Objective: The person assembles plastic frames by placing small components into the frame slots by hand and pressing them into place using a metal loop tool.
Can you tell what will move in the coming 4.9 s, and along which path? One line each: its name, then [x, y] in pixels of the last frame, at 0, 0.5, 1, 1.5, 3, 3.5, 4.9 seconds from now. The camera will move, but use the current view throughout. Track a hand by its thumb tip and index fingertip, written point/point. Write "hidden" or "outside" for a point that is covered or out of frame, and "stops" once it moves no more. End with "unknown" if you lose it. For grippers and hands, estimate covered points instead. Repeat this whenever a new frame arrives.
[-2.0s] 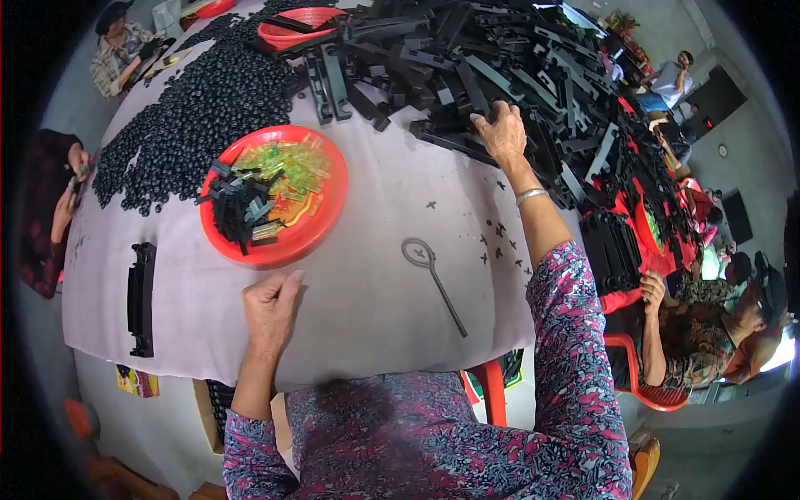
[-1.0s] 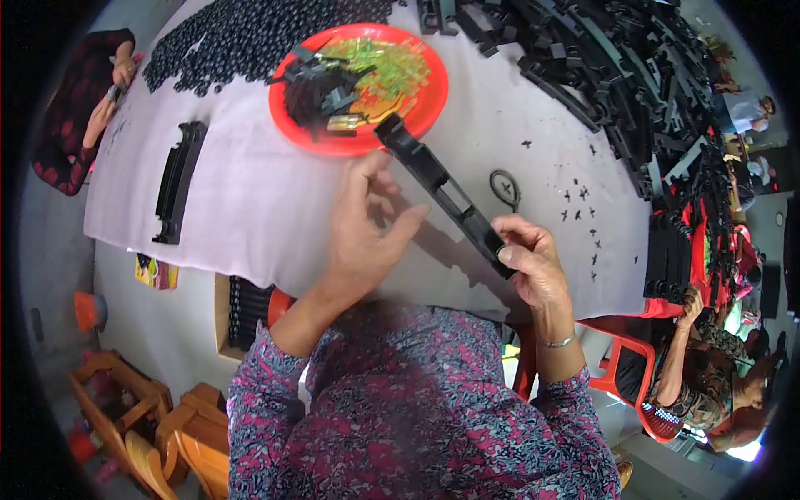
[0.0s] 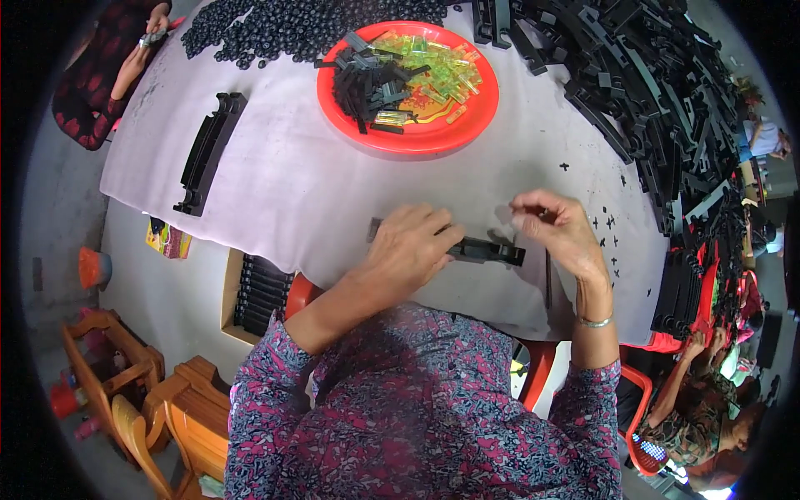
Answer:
metal loop tool: [548, 262] [548, 262] [548, 262] [548, 262] [548, 262] [548, 262] [549, 240]
small green level vial: hidden hidden hidden [458, 107] [459, 249] [458, 246] [458, 242]
left hand: [448, 263]/[458, 237] [454, 255]/[462, 233] [453, 256]/[464, 233] [454, 256]/[463, 234] [442, 268]/[444, 242] [457, 256]/[459, 235] [448, 239]/[445, 234]
right hand: [518, 218]/[513, 208] [438, 114]/[432, 110] [418, 113]/[416, 105] [463, 109]/[464, 104] [478, 255]/[480, 246] [474, 250]/[476, 247] [551, 211]/[559, 207]

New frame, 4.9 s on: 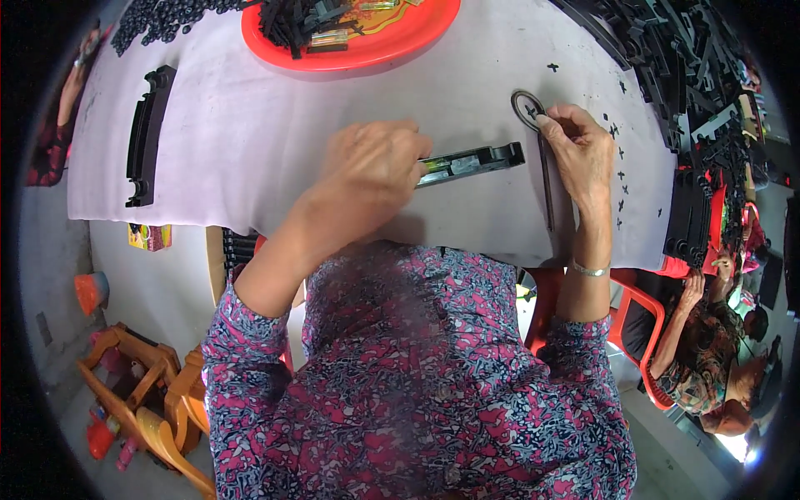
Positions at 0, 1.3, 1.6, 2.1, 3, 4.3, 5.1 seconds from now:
long black plastic frame: [440, 169] [438, 175] [438, 177] [444, 184] [455, 198] [444, 194] [444, 198]
metal loop tool: [544, 152] [538, 137] [556, 149] [588, 143] [584, 162] [561, 161] [554, 170]
small green level vial: [432, 164] [431, 172] [431, 174] [442, 179] hidden [442, 188] [442, 191]
left hand: [420, 161]/[416, 157] [424, 200]/[426, 160] [423, 203]/[429, 161] [429, 204]/[436, 171] [435, 216]/[458, 162] [442, 218]/[457, 168] [437, 217]/[447, 178]
right hand: [543, 119]/[552, 116] [532, 136]/[533, 121] [552, 141]/[541, 121] [663, 113]/[627, 141] [661, 120]/[627, 166] [625, 116]/[584, 166] [608, 115]/[567, 181]

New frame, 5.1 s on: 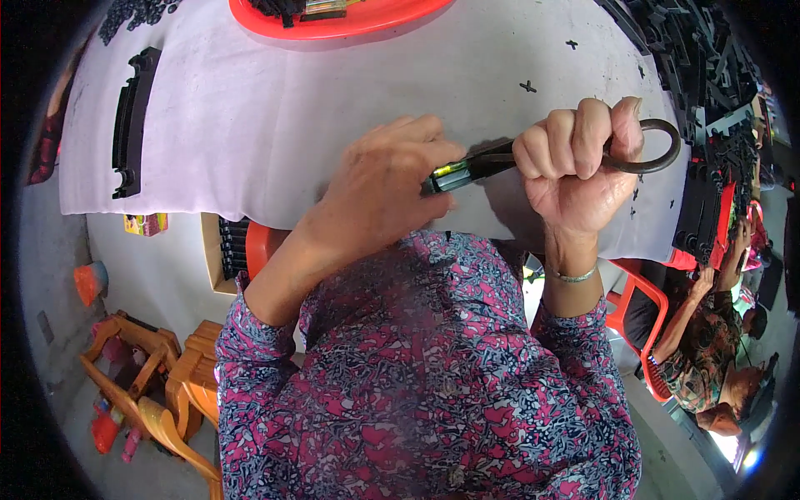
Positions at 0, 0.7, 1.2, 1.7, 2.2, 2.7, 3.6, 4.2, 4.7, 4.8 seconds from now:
long black plastic frame: [450, 176] [441, 179] [439, 178] [440, 167] [436, 171] [431, 173] [449, 170] stops
metal loop tool: [578, 155] [563, 161] [553, 164] [534, 161] [546, 149] [527, 167] [566, 108] [569, 113] [569, 105] [580, 107]
left hand: [444, 199]/[456, 157] [436, 201]/[455, 153] [436, 195]/[450, 162] [432, 190]/[457, 156] [427, 189]/[444, 149] [425, 190]/[445, 154] [312, 40]/[310, 20] [333, 9]/[334, 2] outside outside
right hand: [639, 101]/[591, 169] [614, 101]/[573, 177] [602, 101]/[561, 182] [558, 89]/[528, 169] [586, 85]/[550, 160] [553, 82]/[526, 174] [557, 79]/[555, 96] [541, 86]/[545, 89] [544, 80]/[548, 81] [560, 79]/[562, 78]

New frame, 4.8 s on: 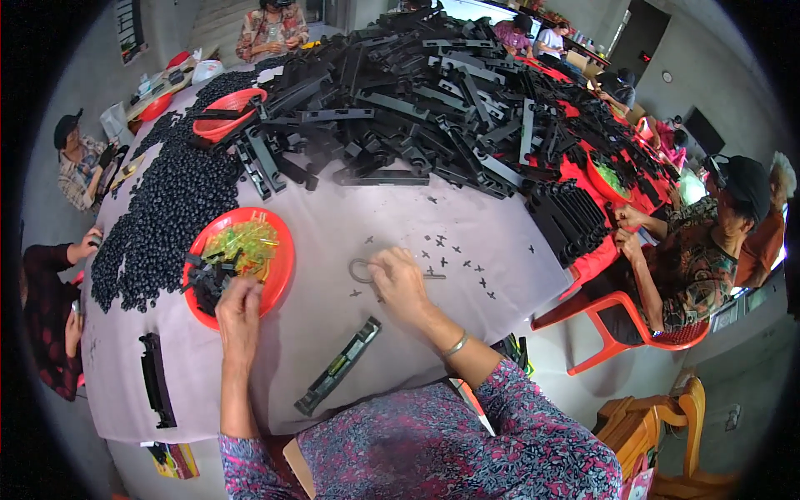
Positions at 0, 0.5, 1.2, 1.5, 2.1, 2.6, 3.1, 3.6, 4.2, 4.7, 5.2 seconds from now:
small thin black strip: hidden [332, 331] [332, 345] [329, 346] [332, 335] [339, 323] [338, 322] [337, 329] [351, 350] [343, 356] [344, 358]
left hand: [254, 289]/[253, 287] [325, 336]/[329, 326] [327, 354]/[331, 339] [326, 356]/[329, 341] [314, 353]/[314, 342] [305, 366]/[312, 347] [339, 368]/[328, 352] [342, 394]/[329, 373] [342, 376]/[332, 355] [342, 380]/[329, 359] [342, 382]/[328, 363]
right hand: [375, 268]/[377, 266] [336, 327]/[340, 320] [335, 339]/[338, 339] [335, 342]/[339, 341] [343, 324]/[348, 325] [351, 313]/[356, 315] [350, 312]/[355, 313] [352, 318]/[356, 316] [362, 339]/[367, 343] [354, 345]/[360, 350] [355, 345]/[360, 350]

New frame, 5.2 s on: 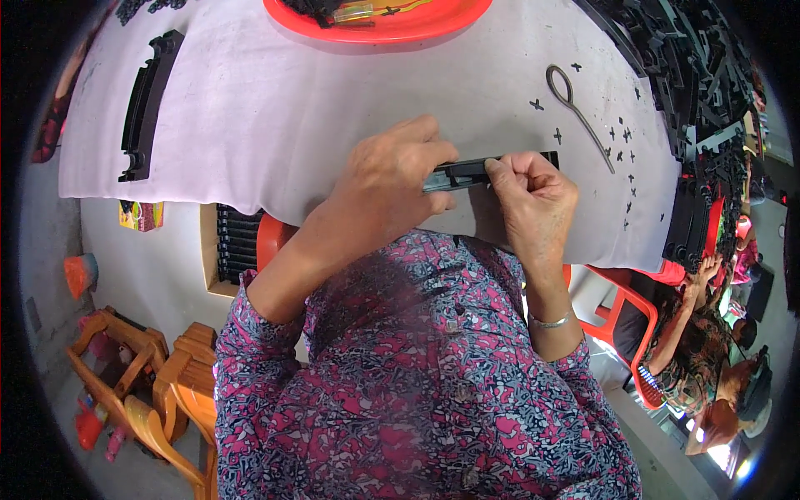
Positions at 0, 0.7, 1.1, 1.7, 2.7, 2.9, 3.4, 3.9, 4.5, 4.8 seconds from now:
long black plastic frame: [452, 176] [461, 173] stops
left hand: [445, 198]/[448, 162] [426, 200]/[452, 177] [412, 199]/[448, 176] [417, 198]/[454, 173] [417, 197]/[445, 172] [416, 201]/[440, 175] [416, 199]/[442, 176] stops
right hand: [494, 163]/[495, 173] [491, 163]/[495, 172] [492, 163]/[493, 170] [465, 198]/[492, 158] [468, 189]/[477, 167] [468, 190]/[478, 167] [465, 187]/[475, 171] [464, 191]/[472, 173] [481, 199]/[479, 180] [483, 197]/[483, 180]

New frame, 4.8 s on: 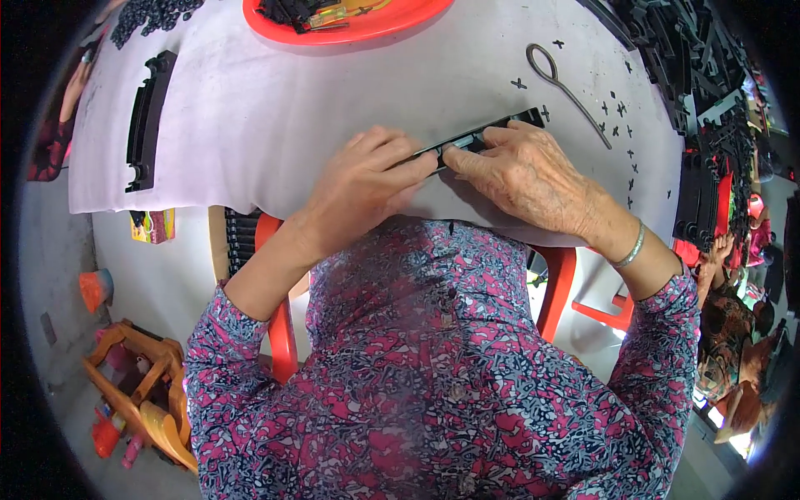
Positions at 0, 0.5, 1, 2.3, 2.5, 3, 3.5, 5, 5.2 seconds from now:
long black plastic frame: [446, 152] [448, 149] [454, 142] [462, 146] [465, 146] [468, 145] [471, 144] [468, 141] [465, 142]
metal loop tool: [569, 92] [569, 92] [569, 92] [637, 115] [590, 113] [573, 113] [554, 111] [542, 100] [543, 108]
left hand: [408, 184]/[434, 159] [423, 161]/[446, 131] [442, 148]/[458, 128] [465, 146]/[461, 132] [468, 146]/[463, 133] [469, 147]/[464, 130] [464, 146]/[464, 135] [466, 141]/[471, 128] [465, 141]/[470, 129]
right hand: [473, 181]/[470, 164] [462, 189]/[454, 163] [473, 174]/[461, 153] [674, 75]/[624, 66] [643, 66]/[610, 74] [624, 64]/[573, 89] [591, 64]/[529, 135] [554, 51]/[511, 119] [557, 58]/[511, 125]

